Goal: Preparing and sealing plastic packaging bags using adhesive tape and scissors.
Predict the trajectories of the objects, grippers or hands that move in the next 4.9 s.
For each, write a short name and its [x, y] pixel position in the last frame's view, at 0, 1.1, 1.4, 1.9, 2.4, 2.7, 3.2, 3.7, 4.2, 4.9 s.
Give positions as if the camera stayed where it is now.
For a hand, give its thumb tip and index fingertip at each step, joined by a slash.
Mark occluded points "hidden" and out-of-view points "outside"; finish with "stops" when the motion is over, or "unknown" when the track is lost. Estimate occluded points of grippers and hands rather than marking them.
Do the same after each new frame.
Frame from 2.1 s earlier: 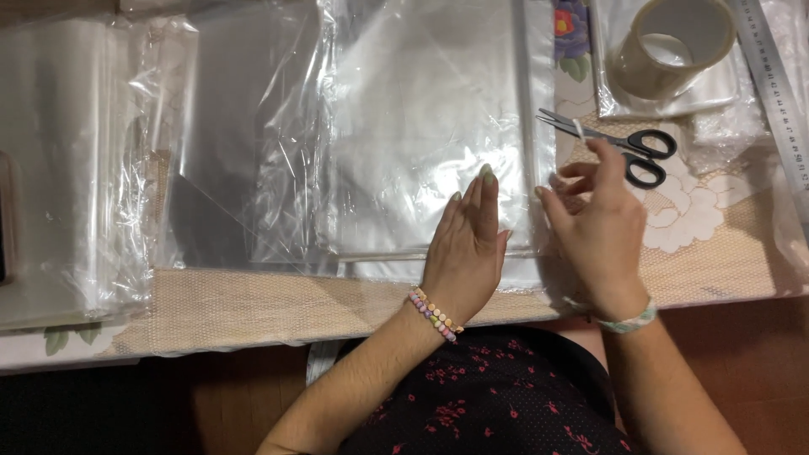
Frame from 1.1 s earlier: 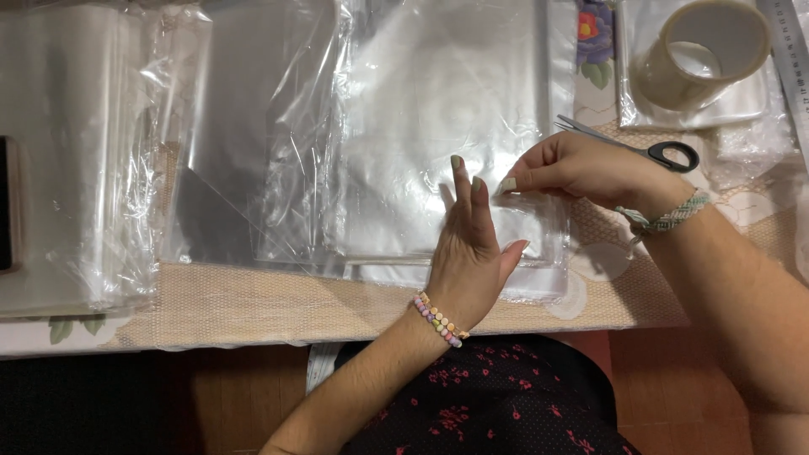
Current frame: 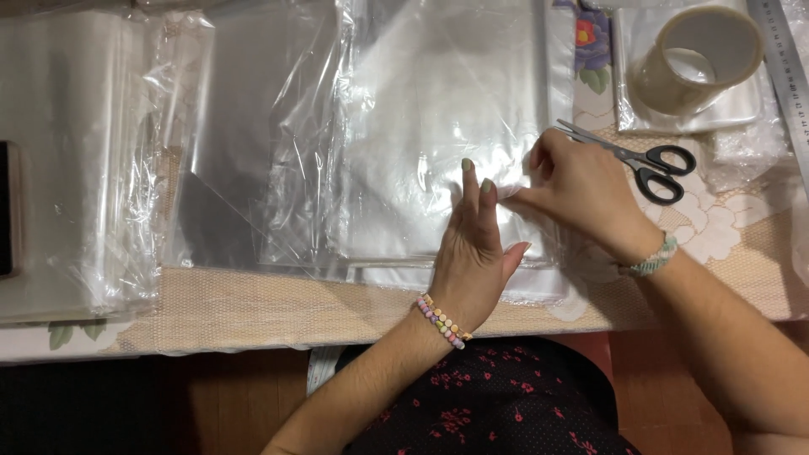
left hand: [525, 236]/[490, 177] [469, 288]/[494, 206] [460, 270]/[411, 181] [407, 276]/[382, 214] [283, 246]/[274, 235] [259, 231]/[260, 239] [240, 215]/[251, 224] [256, 213]/[253, 223] [254, 206]/[253, 220] [269, 196]/[266, 210]
right hand: [505, 190]/[536, 170] [551, 199]/[527, 159] [509, 184]/[508, 180] [393, 175]/[390, 168] [356, 279]/[333, 233] [373, 222]/[370, 167] [376, 230]/[351, 187] [400, 179]/[398, 164] [337, 155]/[337, 145] [308, 146]/[300, 164]

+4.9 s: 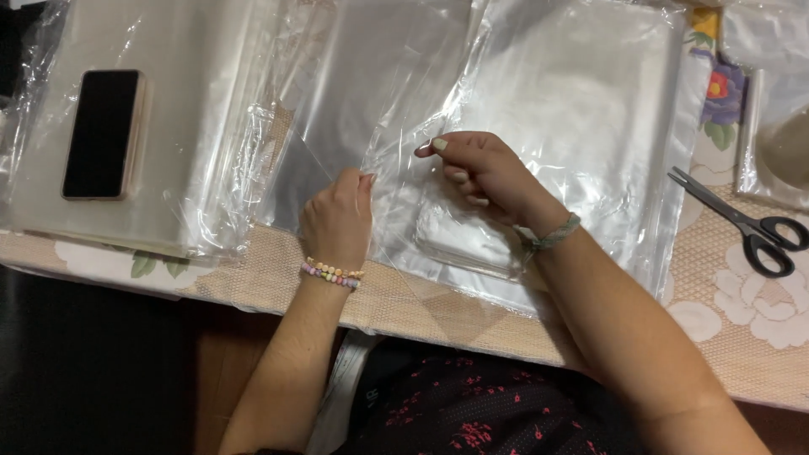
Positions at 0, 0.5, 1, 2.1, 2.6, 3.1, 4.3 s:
roll of clear adhesive tape: [787, 149] [787, 149] [787, 149] [787, 149] outside [764, 119] [735, 147]
left hand: [371, 180]/[363, 192] [368, 177]/[358, 190] [365, 176]/[355, 186] [363, 180]/[353, 188] [446, 143]/[443, 126] [768, 123]/outside [752, 143]/[774, 137]
right hand: [438, 142]/[421, 156] [438, 132]/[415, 175] [405, 179]/[414, 175] [490, 209]/[521, 151] [796, 169]/outside [717, 166]/[731, 161] [711, 189]/[705, 187]

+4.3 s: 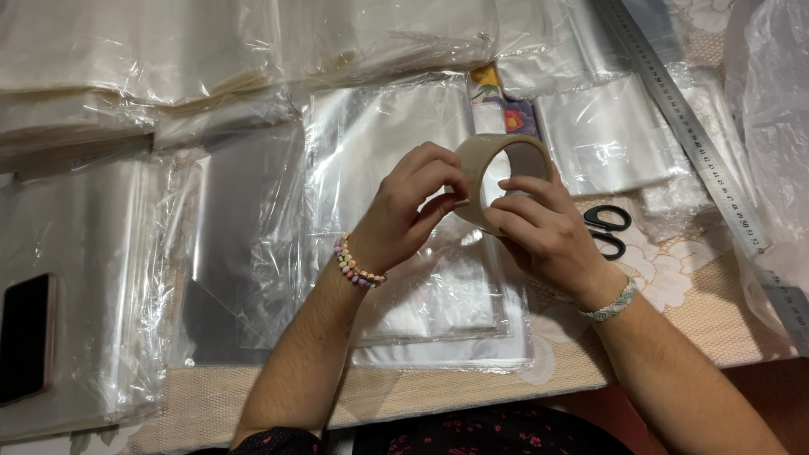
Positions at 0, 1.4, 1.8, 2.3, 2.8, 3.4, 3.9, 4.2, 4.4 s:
roll of clear adhesive tape: [502, 181] [484, 190] [484, 188] [476, 195] [473, 184] [444, 214] stops
black-handled scissors: [589, 227] [589, 227] [589, 227] [589, 227] [589, 227] [589, 227] [575, 223] [585, 230] [604, 206]
left hand: [466, 193]/[471, 187] [468, 176]/[476, 170] [463, 175]/[473, 173] [462, 175]/[464, 179] [509, 240]/[509, 224] [440, 148]/[439, 143] [445, 142]/[428, 154] [419, 125]/[429, 140] [421, 123]/[416, 143]
right hand: [492, 221]/[490, 220] [477, 234]/[487, 226] [475, 235]/[486, 226] [472, 239]/[480, 230] [490, 227]/[496, 225] [443, 244]/[446, 225] [583, 247]/[572, 220] [602, 257]/[589, 228] [612, 258]/[590, 213]

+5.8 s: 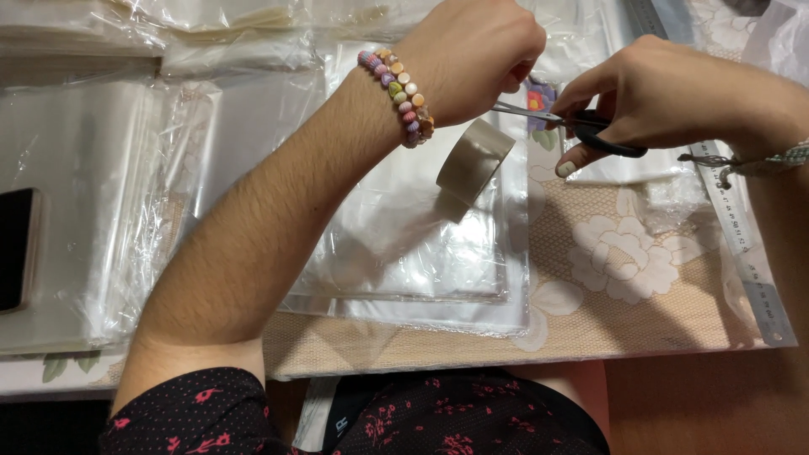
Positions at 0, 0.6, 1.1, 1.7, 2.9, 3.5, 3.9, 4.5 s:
black-handled scissors: [566, 121] [572, 125] [586, 110] [545, 151] [637, 117] [599, 121] stops
left hand: [487, 68]/[496, 85] [516, 109]/[536, 28] [485, 111]/[543, 30] [491, 110]/[547, 33] [494, 130]/[482, 18] [498, 127]/[461, 21] stops
right hand: [568, 174]/[554, 129] [569, 172]/[563, 129] [590, 163]/[597, 115] [539, 197]/[572, 172] [618, 162]/[652, 127] [518, 131]/[536, 119] [511, 123]/[521, 117] [507, 125]/[518, 120]

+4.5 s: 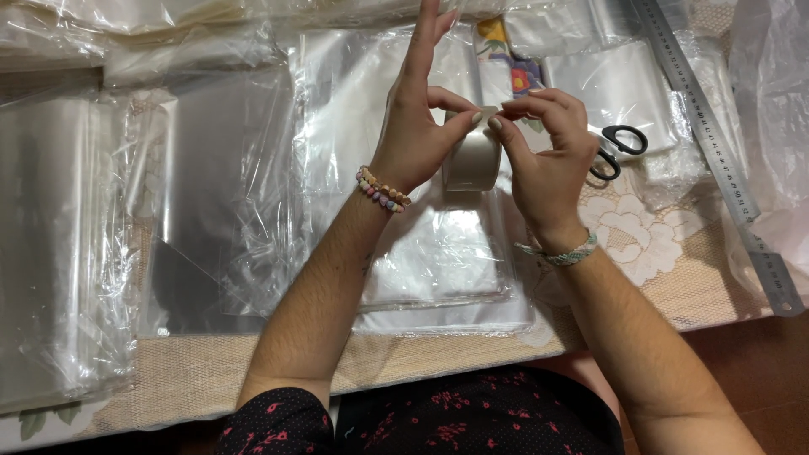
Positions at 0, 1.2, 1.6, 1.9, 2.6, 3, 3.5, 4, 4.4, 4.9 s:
roll of clear adhesive tape: [473, 149] [510, 136] [619, 70] [667, 29] stops
small piece of clear tape: hidden hidden [504, 30] [514, 49] [544, 103] [494, 81] [531, 180] [536, 174] hidden hidden
left hand: [481, 116]/[429, 1] [457, 85]/outside [385, 156]/outside [427, 159]/outside [488, 108]/[481, 17] [472, 112]/outside [510, 207]/[528, 117] [516, 186]/[535, 135] [463, 158]/[552, 138] [451, 154]/[547, 127]
right hand: [493, 115]/[504, 108] [496, 163]/[525, 97] [584, 69]/[611, 36] [683, 23]/[552, 23] [589, 100]/[596, 94] [779, 56]/outside [547, 189]/[505, 178] [542, 186]/[508, 152] [552, 162]/[540, 157] [550, 163]/[538, 148]

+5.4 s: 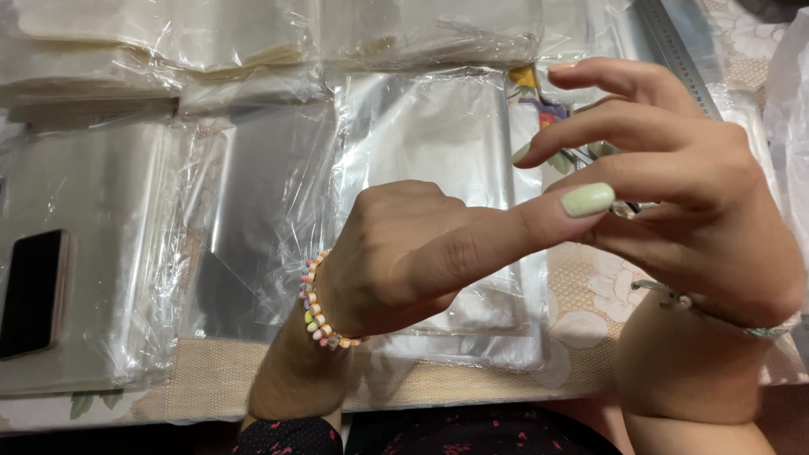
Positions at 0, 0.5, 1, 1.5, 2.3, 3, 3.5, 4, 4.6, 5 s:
small piece of clear tape: hidden hidden [526, 183] [570, 154] [553, 206] [566, 230] [561, 228] [552, 208] [538, 165] [549, 154]
left hand: [495, 213]/[564, 208] [514, 221]/[548, 186] [574, 284]/[612, 310] [515, 205]/[502, 173] [519, 221]/[540, 225] [530, 251]/[542, 254] [547, 256]/[549, 249] [541, 232]/[515, 235] [519, 202]/[496, 226] [539, 187]/[524, 188]
right hand: [560, 224]/[557, 212] [556, 228]/[544, 219] [616, 295]/[606, 251] [607, 208]/[623, 167] [575, 223]/[581, 214] [605, 246]/[597, 235] [566, 243]/[587, 222] [549, 215]/[567, 210] [531, 166]/[553, 174] [564, 147]/[570, 153]

